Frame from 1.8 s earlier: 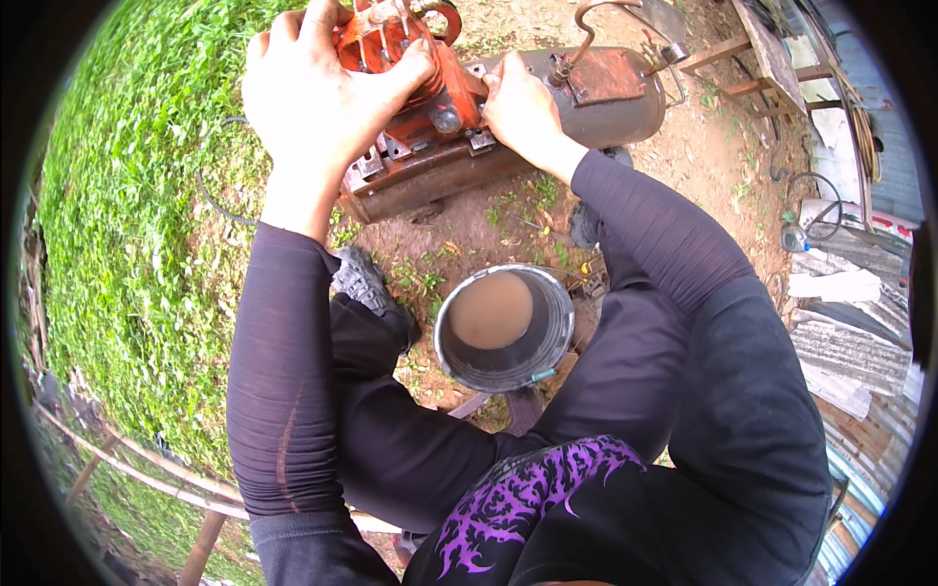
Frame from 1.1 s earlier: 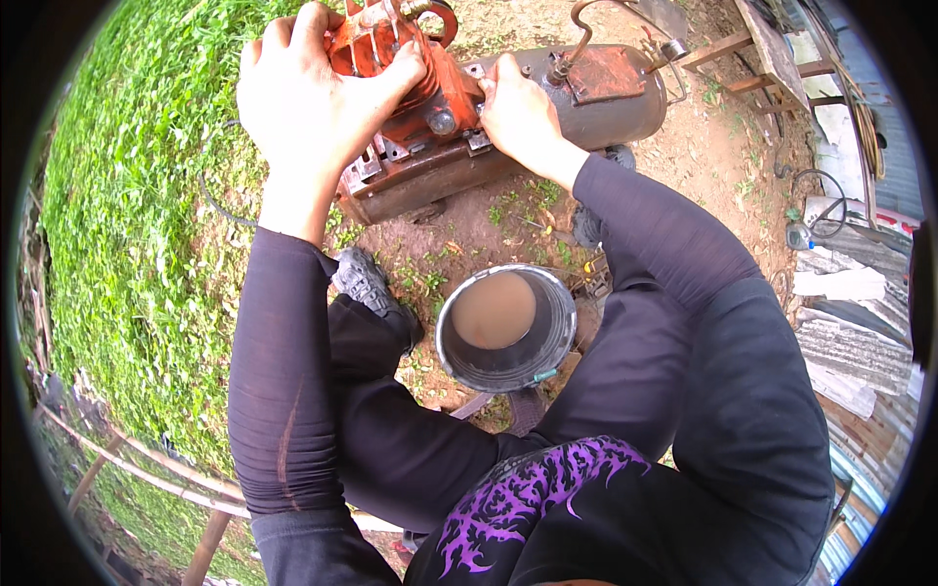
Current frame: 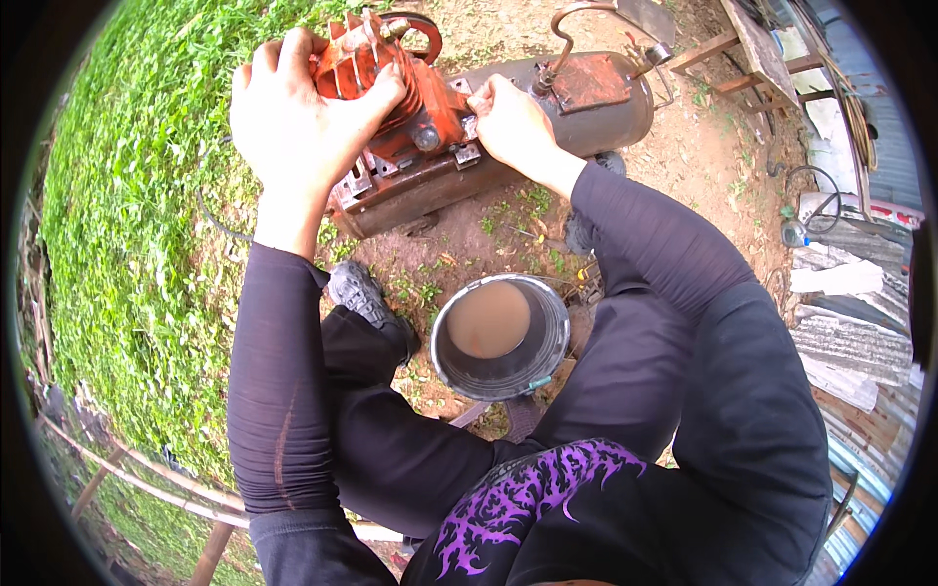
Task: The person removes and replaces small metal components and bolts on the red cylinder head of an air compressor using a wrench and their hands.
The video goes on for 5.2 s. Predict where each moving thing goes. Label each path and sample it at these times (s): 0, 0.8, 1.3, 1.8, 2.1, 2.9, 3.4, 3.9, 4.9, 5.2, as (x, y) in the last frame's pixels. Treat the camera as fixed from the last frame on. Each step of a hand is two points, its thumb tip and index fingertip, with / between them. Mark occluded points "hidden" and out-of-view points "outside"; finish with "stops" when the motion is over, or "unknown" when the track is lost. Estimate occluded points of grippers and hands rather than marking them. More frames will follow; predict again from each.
red finned compressor pump with flywheel: (393, 94) (396, 92) (402, 85) (398, 91) (404, 125) (409, 133) (392, 94) (391, 89) (371, 93) (390, 81)
left hand: (383, 68)/(317, 46) (382, 69)/(318, 45) (387, 62)/(322, 42) (389, 63)/(321, 39) (385, 54)/(316, 32) (390, 53)/(322, 48) (391, 68)/(317, 37) (300, 45)/(262, 53) (258, 81)/(302, 55) (281, 36)/(312, 23)
right hand: (476, 94)/(483, 95) (472, 92)/(477, 94) (473, 84)/(479, 91) (477, 110)/(486, 114) (505, 299)/(507, 296) (504, 315)/(502, 311) (496, 140)/(513, 145) (476, 76)/(491, 83) (356, 121)/(419, 20) (381, 88)/(394, 29)

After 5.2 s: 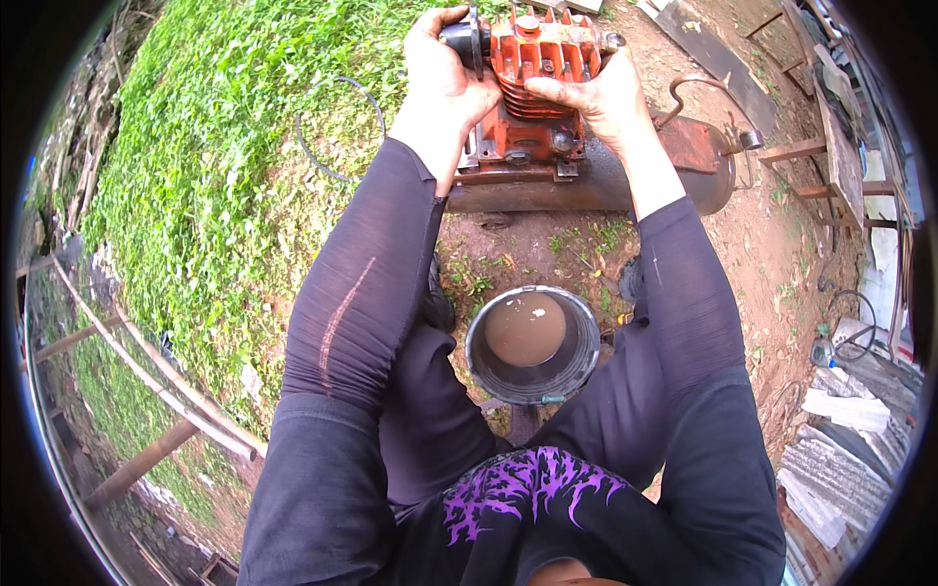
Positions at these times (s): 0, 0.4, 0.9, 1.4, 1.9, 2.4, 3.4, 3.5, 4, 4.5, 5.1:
red finned compressor pump with flywheel: (536, 85) (522, 82) (494, 92) (517, 103) (520, 95) (532, 83) (529, 97) stops
left hand: (452, 9)/(481, 10) outside outside/(458, 1) outside/(479, 5) outside outside outside outside outside outside outside
right hand: (526, 88)/(547, 44) (508, 60)/(525, 7) (478, 66)/(496, 17) (494, 77)/(523, 34) (496, 86)/(541, 61) (495, 117)/(583, 77) (565, 144)/(569, 140) (567, 144)/(570, 138) (589, 148)/(580, 143) (568, 147)/(562, 141) (596, 143)/(587, 122)

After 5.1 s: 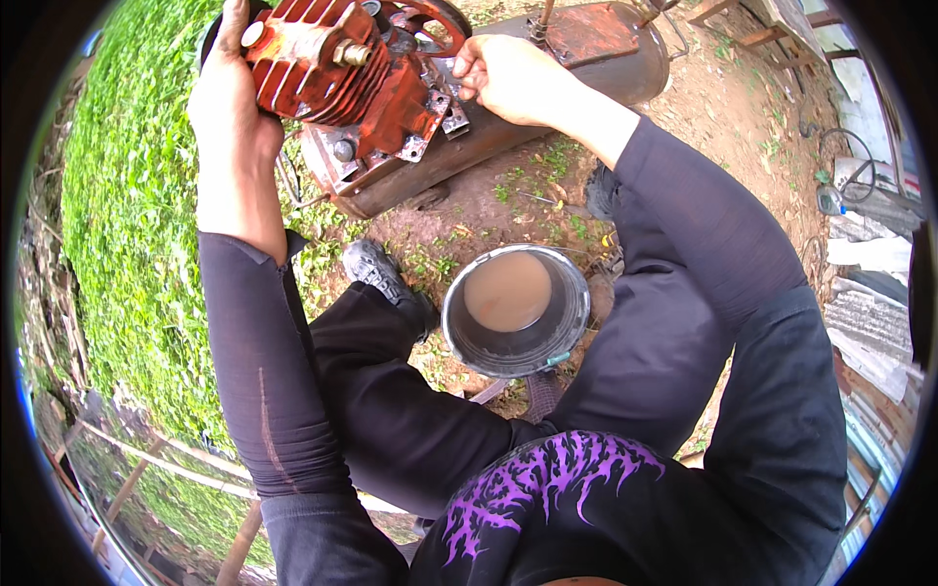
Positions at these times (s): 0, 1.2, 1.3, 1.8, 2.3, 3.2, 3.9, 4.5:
small thin metal tool: (453, 82) hidden hidden (441, 110) (441, 100) (433, 114) (445, 96) (436, 99)
right hand: (475, 78)/(457, 61) (468, 81)/(469, 72) (464, 93)/(462, 84) (470, 115)/(459, 105) (463, 114)/(454, 105) (467, 121)/(454, 110) (468, 113)/(457, 104) (463, 115)/(449, 104)

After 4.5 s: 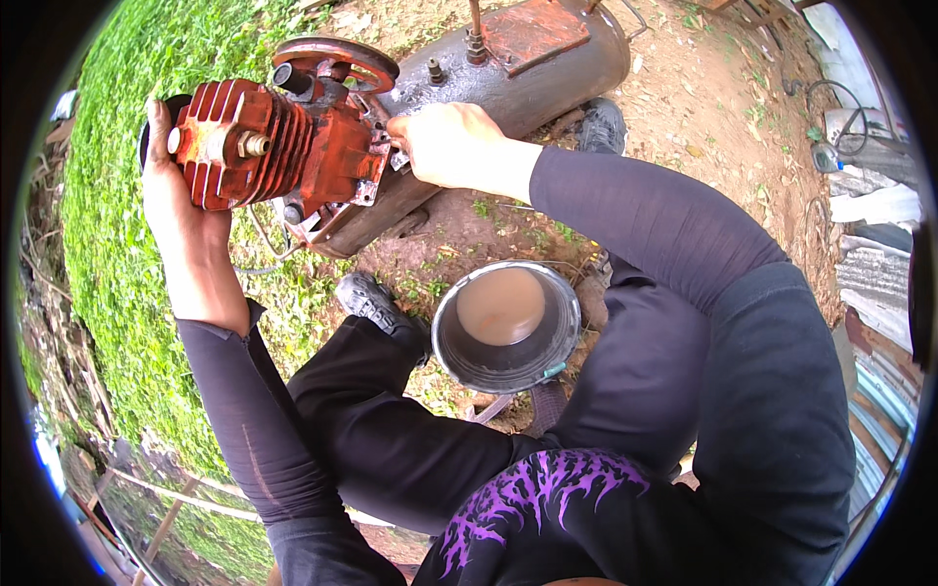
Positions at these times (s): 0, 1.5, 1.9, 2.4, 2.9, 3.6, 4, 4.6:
small thin metal tool: (384, 136) (391, 150) (387, 148) (393, 134) (386, 133) hidden hidden (402, 143)
right hand: (412, 148)/(398, 138) (423, 149)/(413, 143) (417, 153)/(409, 145) (411, 147)/(408, 137) (400, 151)/(406, 148) (406, 154)/(414, 148) (409, 147)/(420, 144) (419, 149)/(425, 148)

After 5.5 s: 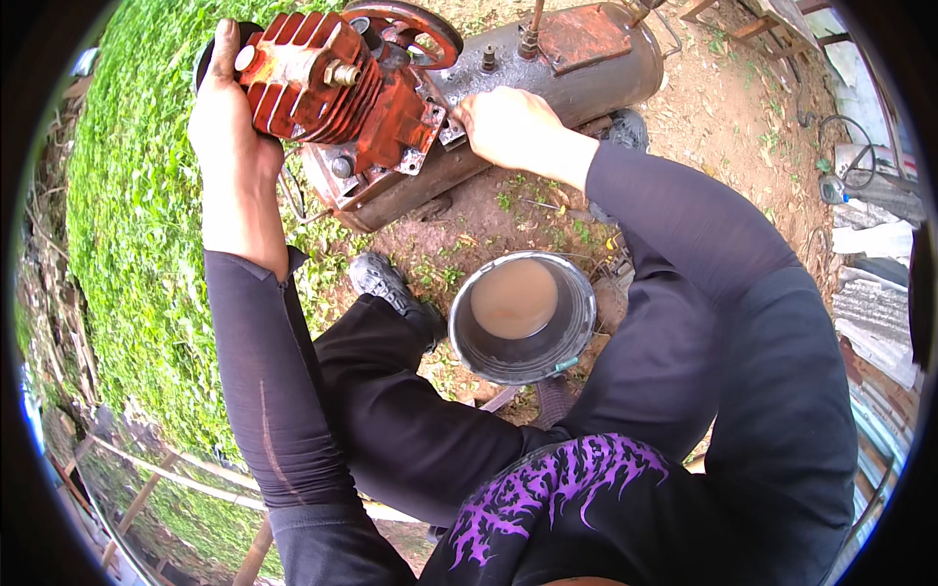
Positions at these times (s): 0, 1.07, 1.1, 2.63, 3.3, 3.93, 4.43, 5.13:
red finned compressor pump with flywheel: (350, 89) (359, 82) (357, 80) (393, 137) (364, 87) (359, 83) (352, 93) (347, 97)
left hand: (227, 24)/(252, 23) (231, 26)/(254, 23) (230, 27)/(254, 23) (243, 4)/(272, 11) (247, 12)/outside (234, 26)/(251, 28) (222, 32)/(249, 32) (219, 35)/(249, 34)
right hand: (471, 120)/(471, 122) (460, 137)/(468, 133) (462, 131)/(470, 131) (521, 297)/(511, 280) (525, 247)/(517, 236) (467, 119)/(467, 113) (464, 130)/(459, 123) (449, 128)/(450, 116)

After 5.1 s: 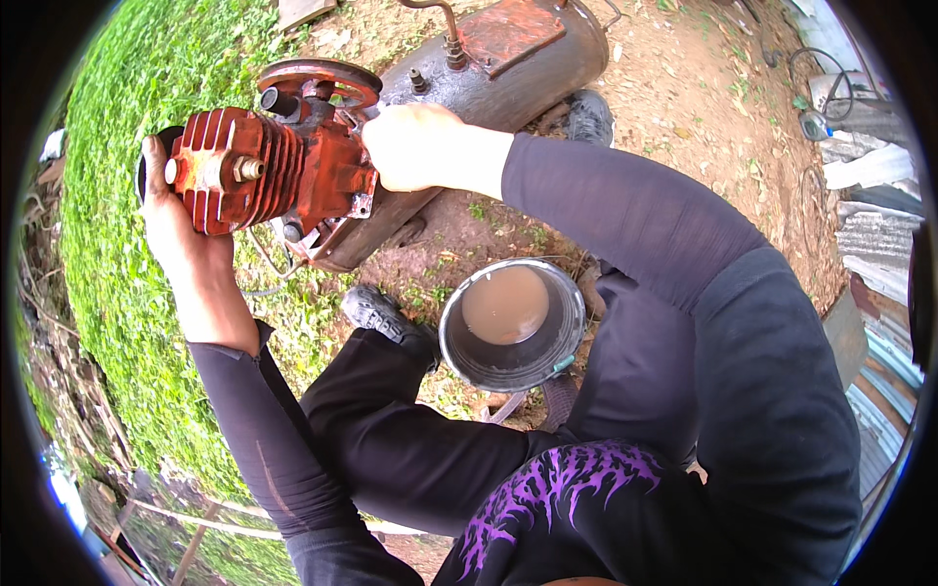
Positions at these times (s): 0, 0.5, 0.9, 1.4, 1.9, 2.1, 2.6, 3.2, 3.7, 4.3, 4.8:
right hand: (388, 165)/(389, 152) (381, 152)/(383, 136) (389, 136)/(385, 122) (382, 155)/(382, 140) (385, 153)/(384, 137) (387, 152)/(386, 135) (387, 154)/(390, 144) (396, 149)/(395, 138) (394, 147)/(393, 132) (389, 160)/(396, 142) (399, 155)/(400, 145)

